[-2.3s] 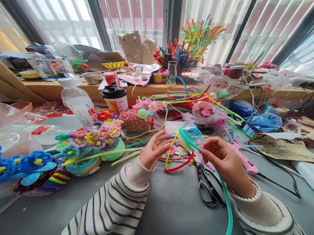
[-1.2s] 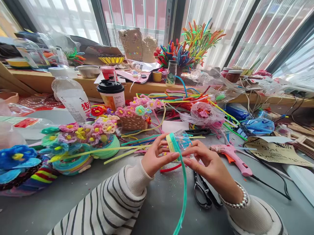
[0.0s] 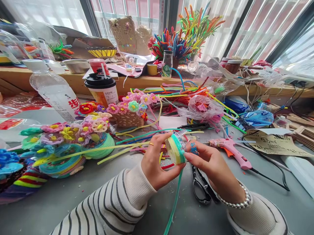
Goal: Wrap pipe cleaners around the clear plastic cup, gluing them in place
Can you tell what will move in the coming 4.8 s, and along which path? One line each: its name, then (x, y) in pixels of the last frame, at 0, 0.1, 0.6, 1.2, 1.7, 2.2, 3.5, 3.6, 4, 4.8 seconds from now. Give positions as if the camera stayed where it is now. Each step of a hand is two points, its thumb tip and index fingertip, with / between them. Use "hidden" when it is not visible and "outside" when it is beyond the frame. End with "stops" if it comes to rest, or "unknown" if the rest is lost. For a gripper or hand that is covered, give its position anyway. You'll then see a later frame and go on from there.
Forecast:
right hand: (184, 155)/(183, 156) (185, 155)/(184, 156) (185, 154)/(185, 157) (185, 155)/(186, 157) (185, 156)/(189, 162) (185, 156)/(185, 156) stops

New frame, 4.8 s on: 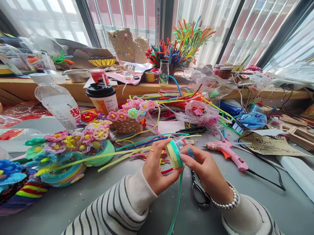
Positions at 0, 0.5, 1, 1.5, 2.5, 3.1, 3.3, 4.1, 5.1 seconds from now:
clear plastic cup wrapped in pipe cleaners: (178, 153) (179, 152) (178, 154) (178, 153) (171, 148) (165, 142) (160, 141) (166, 144) (168, 152)
teal green pipe cleaner: (180, 185) (182, 183) (180, 186) (179, 187) (174, 193) (176, 187) (175, 186) (180, 156) (173, 167)
left hand: (179, 168)/(172, 141) (180, 168)/(173, 142) (182, 170)/(172, 142) (184, 169)/(172, 143) (178, 160)/(170, 142) (172, 150)/(164, 137) (166, 144)/(159, 134) (154, 137)/(168, 137) (150, 141)/(178, 155)
right hand: (181, 157)/(182, 162) (180, 156)/(181, 161) (179, 153)/(179, 157) (181, 153)/(178, 154) (181, 158)/(177, 153) (182, 154)/(188, 147) (169, 173)/(174, 174) (182, 159)/(182, 160) (185, 164)/(185, 167)

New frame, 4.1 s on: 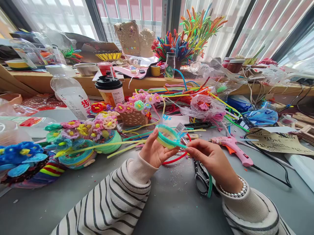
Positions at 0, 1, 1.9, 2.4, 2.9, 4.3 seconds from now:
clear plastic cup wrapped in pipe cleaners: (170, 135) (171, 143) (170, 142) (182, 174) (194, 175) (176, 141)
teal green pipe cleaner: (183, 147) (176, 156) (174, 157) (182, 189) (192, 168) (179, 141)
left hand: (158, 128)/(172, 129) (155, 132)/(181, 146) (156, 128)/(185, 144) (164, 158)/(193, 166) (193, 195)/(192, 154) (181, 153)/(169, 130)
right hand: (185, 150)/(185, 151) (188, 154)/(188, 157) (194, 156)/(190, 155) (200, 158)/(197, 160) (202, 155)/(192, 150) (192, 156)/(189, 149)

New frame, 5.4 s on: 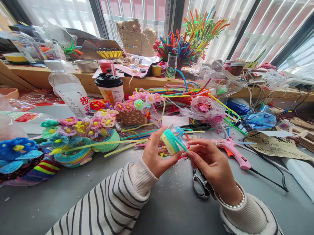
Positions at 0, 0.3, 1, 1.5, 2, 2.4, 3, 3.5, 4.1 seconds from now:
teal green pipe cleaner: (177, 141) (176, 141) (175, 141) (176, 141) (173, 142) (172, 143) (173, 142) (169, 131) (163, 170)
left hand: (183, 154)/(167, 129) (182, 151)/(168, 130) (178, 145)/(170, 132) (179, 146)/(171, 134) (179, 146)/(170, 133) (173, 141)/(171, 136) (172, 138)/(174, 135) (176, 143)/(174, 136) (154, 133)/(173, 131)
right hand: (188, 155)/(187, 144) (188, 158)/(182, 146) (187, 158)/(181, 151) (188, 157)/(185, 154) (187, 162)/(177, 156) (194, 155)/(189, 154) (208, 154)/(207, 157) (209, 143)/(204, 140) (213, 144)/(210, 149)

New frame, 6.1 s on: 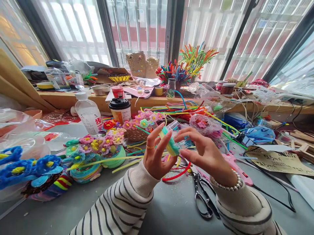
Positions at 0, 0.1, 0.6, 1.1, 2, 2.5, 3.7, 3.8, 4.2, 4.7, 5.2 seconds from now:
clear plastic cup wrapped in pipe cleaners: (173, 139) (172, 141) (168, 144) (166, 143) (166, 144) (166, 144) (165, 144) (166, 145) (166, 145) (167, 142) (154, 136)
teal green pipe cleaner: (171, 140) (169, 143) (166, 144) (165, 145) (164, 145) (164, 145) (163, 145) (164, 145) (165, 146) (164, 145) (157, 140)
left hand: (175, 152)/(171, 132) (174, 153)/(171, 135) (172, 155)/(167, 139) (171, 154)/(168, 140) (171, 155)/(166, 140) (171, 154)/(167, 140) (171, 155)/(168, 140) (171, 154)/(167, 140) (171, 155)/(167, 140) (170, 154)/(163, 136) (160, 146)/(147, 129)
right hand: (180, 153)/(176, 145) (177, 154)/(174, 150) (172, 153)/(170, 154) (171, 154)/(170, 156) (169, 153)/(168, 155) (170, 153)/(168, 155) (169, 153)/(167, 156) (169, 154)/(167, 156) (172, 151)/(168, 155) (190, 135)/(184, 137) (189, 135)/(188, 138)

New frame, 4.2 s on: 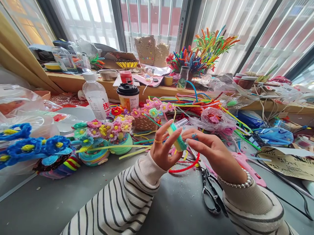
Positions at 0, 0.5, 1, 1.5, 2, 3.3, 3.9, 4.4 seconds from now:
clear plastic cup wrapped in pipe cleaners: (179, 136) (179, 134) (166, 125) (166, 124) (167, 126) (165, 125) (166, 125) (167, 127)
teal green pipe cleaner: (178, 137) (176, 136) (168, 130) (171, 135) (173, 139) (176, 152) (177, 151) (179, 146)
left hand: (182, 147)/(181, 130) (181, 146)/(177, 127) (172, 136)/(158, 118) (165, 129)/(160, 120) (164, 130)/(161, 119) (157, 124)/(164, 119) (159, 125)/(163, 119) (163, 127)/(164, 119)
right hand: (188, 143)/(182, 147) (208, 127)/(201, 129) (207, 128)/(205, 130) (210, 130)/(210, 138) (202, 135)/(197, 140) (199, 133)/(195, 138) (200, 135)/(200, 133) (201, 134)/(201, 134)

